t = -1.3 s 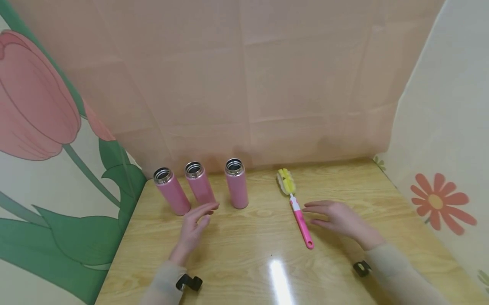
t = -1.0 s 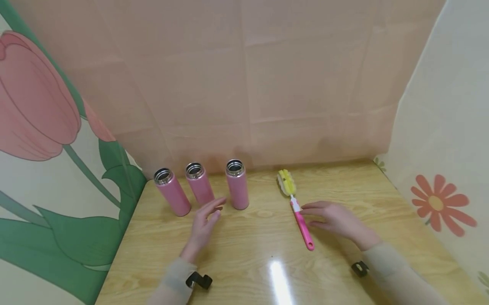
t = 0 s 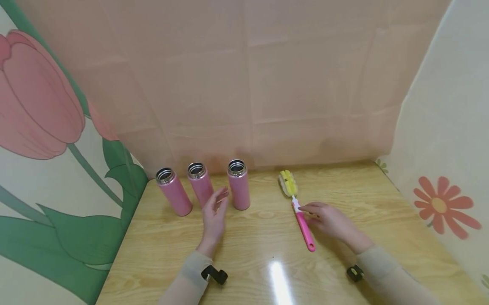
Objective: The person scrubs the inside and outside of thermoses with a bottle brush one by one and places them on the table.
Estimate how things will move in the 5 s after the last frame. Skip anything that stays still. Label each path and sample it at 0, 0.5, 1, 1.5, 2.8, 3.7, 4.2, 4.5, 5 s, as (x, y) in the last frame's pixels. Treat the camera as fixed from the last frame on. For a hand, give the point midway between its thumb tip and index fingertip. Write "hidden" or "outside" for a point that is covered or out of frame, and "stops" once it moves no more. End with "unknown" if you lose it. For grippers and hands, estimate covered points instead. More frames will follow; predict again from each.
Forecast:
bottle brush with pink handle and yellow sponge head: (297, 209) (297, 209) (297, 209) (298, 210) (300, 205) (301, 194) (309, 181) (313, 177) (313, 170)
left hand: (235, 193) (240, 187) (240, 187) (244, 186) (247, 184) stops
right hand: (312, 216) (310, 216) (306, 213) (307, 214) (309, 213) (314, 198) (323, 184) (331, 175) (341, 160)

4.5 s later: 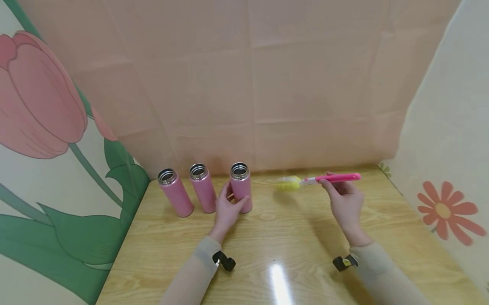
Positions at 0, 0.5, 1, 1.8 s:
bottle brush with pink handle and yellow sponge head: (315, 180) (315, 173) (320, 151) (289, 135)
right hand: (333, 178) (344, 163) (352, 138) (326, 112)

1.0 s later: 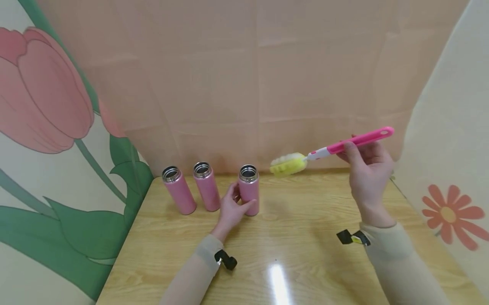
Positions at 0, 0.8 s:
bottle brush with pink handle and yellow sponge head: (325, 152) (295, 135)
right hand: (358, 139) (333, 112)

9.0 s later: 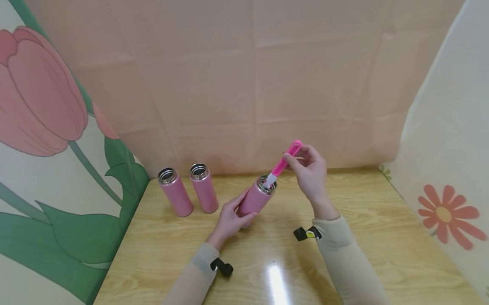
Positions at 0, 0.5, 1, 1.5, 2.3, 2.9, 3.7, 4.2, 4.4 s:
pink thermos: (256, 199) (256, 205) (253, 207) (250, 222) (253, 210) (257, 206) (253, 213) stops
bottle brush with pink handle and yellow sponge head: (274, 175) (280, 179) (287, 181) (294, 191) (294, 183) (271, 195) (293, 187) (302, 184) (306, 183)
left hand: (262, 200) (261, 207) (258, 209) (257, 219) (257, 212) (262, 208) (258, 213) stops
right hand: (296, 152) (307, 156) (321, 158) (334, 171) (331, 161) (298, 180) (332, 163) (345, 159) (350, 157)

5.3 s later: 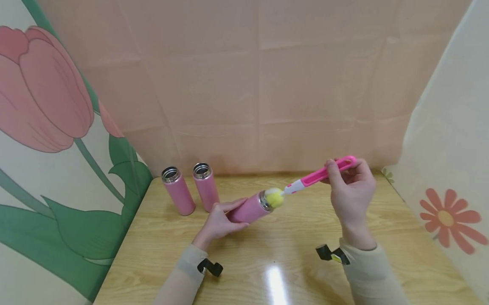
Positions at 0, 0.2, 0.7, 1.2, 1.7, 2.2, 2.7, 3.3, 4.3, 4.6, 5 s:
bottle brush with pink handle and yellow sponge head: (300, 184) (297, 185) (290, 187) (271, 197) (282, 192) (290, 187) (299, 183) (304, 182) (305, 177) (299, 180) (294, 183)
right hand: (341, 163) (337, 164) (325, 167) (298, 182) (317, 172) (331, 164) (343, 160) (347, 157) (348, 154) (341, 156) (335, 162)

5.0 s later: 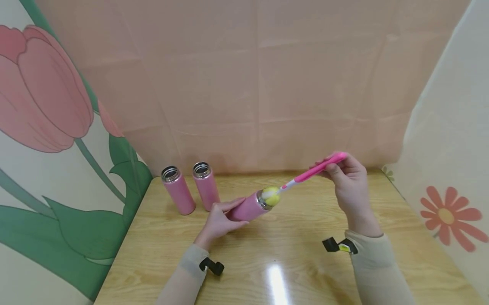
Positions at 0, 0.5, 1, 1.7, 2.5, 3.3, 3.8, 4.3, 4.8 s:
pink thermos: (249, 209) (250, 209) (252, 212) (259, 213) (257, 212) (255, 212) stops
bottle brush with pink handle and yellow sponge head: (293, 182) (291, 185) (292, 186) (273, 200) (276, 197) (287, 190) (291, 185) (298, 182) (304, 180)
right hand: (334, 161) (332, 165) (333, 165) (303, 181) (308, 175) (323, 165) (329, 161) (338, 157) (347, 154)

